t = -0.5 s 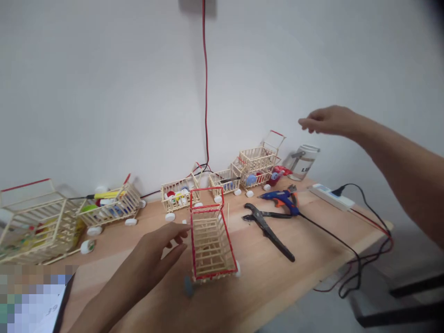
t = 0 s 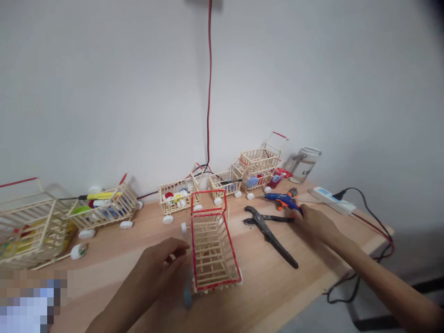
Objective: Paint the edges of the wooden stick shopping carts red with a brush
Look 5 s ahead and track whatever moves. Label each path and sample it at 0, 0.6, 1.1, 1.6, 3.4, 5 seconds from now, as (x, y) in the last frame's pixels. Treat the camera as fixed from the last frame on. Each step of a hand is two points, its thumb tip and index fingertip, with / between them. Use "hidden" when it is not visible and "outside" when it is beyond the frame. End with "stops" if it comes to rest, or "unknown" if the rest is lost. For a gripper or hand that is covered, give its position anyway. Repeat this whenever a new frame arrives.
red-edged wooden stick shopping cart: (212, 250) (212, 250) (212, 250) (212, 250) (216, 253) (223, 265)
blue hot glue gun: (286, 201) (296, 198) stops
black cutting pliers: (265, 228) (265, 228) (265, 229) (282, 225) stops
left hand: (182, 257)/(190, 253) (188, 256)/(192, 255) (188, 258)/(192, 259) (188, 259)/(194, 260) (195, 263)/(201, 264) (209, 271)/(218, 276)
right hand: (289, 209)/(299, 216) (299, 207)/(310, 216) (273, 222)/(275, 222) (298, 213)/(300, 218) unknown

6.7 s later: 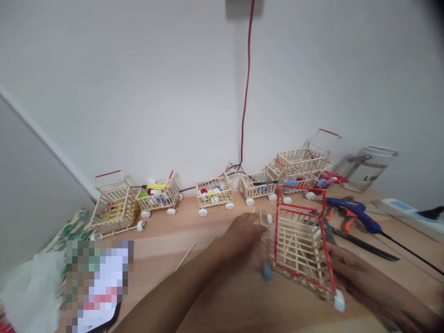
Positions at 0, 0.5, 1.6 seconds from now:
red-edged wooden stick shopping cart: (301, 245) hidden (276, 221)
left hand: (259, 231)/(265, 231) (232, 241)/(232, 249) (247, 242)/(255, 236)

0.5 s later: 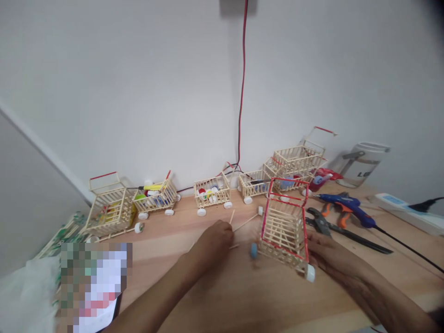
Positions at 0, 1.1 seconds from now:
left hand: (231, 240)/(231, 248) (246, 240)/(254, 235)

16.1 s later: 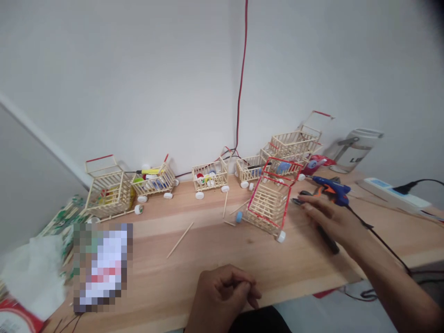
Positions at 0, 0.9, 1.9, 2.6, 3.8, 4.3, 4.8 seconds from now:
red-edged wooden stick shopping cart: (269, 202) (267, 202) (266, 202) (315, 222) (265, 213) (294, 213) (318, 211)
left hand: (251, 283)/(255, 290) (237, 265)/(239, 275) (231, 257)/(231, 270) (245, 259)/(246, 262) (244, 223)/(242, 226) (265, 238)/(262, 238) (225, 205)/(228, 214)

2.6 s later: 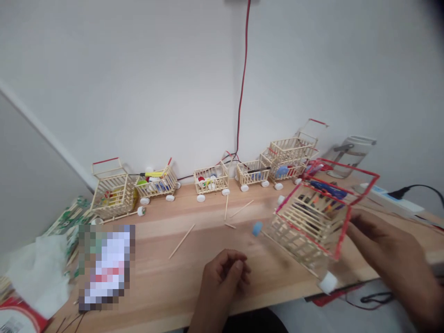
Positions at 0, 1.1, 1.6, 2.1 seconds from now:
red-edged wooden stick shopping cart: (310, 222) (264, 214) (291, 213) (314, 212)
left hand: (246, 258)/(246, 263) (244, 225)/(242, 227) (264, 239)/(261, 239) (226, 208)/(228, 216)
right hand: (335, 219)/(328, 218) (289, 223)/(289, 223) (318, 224)/(317, 226) (346, 221)/(342, 224)

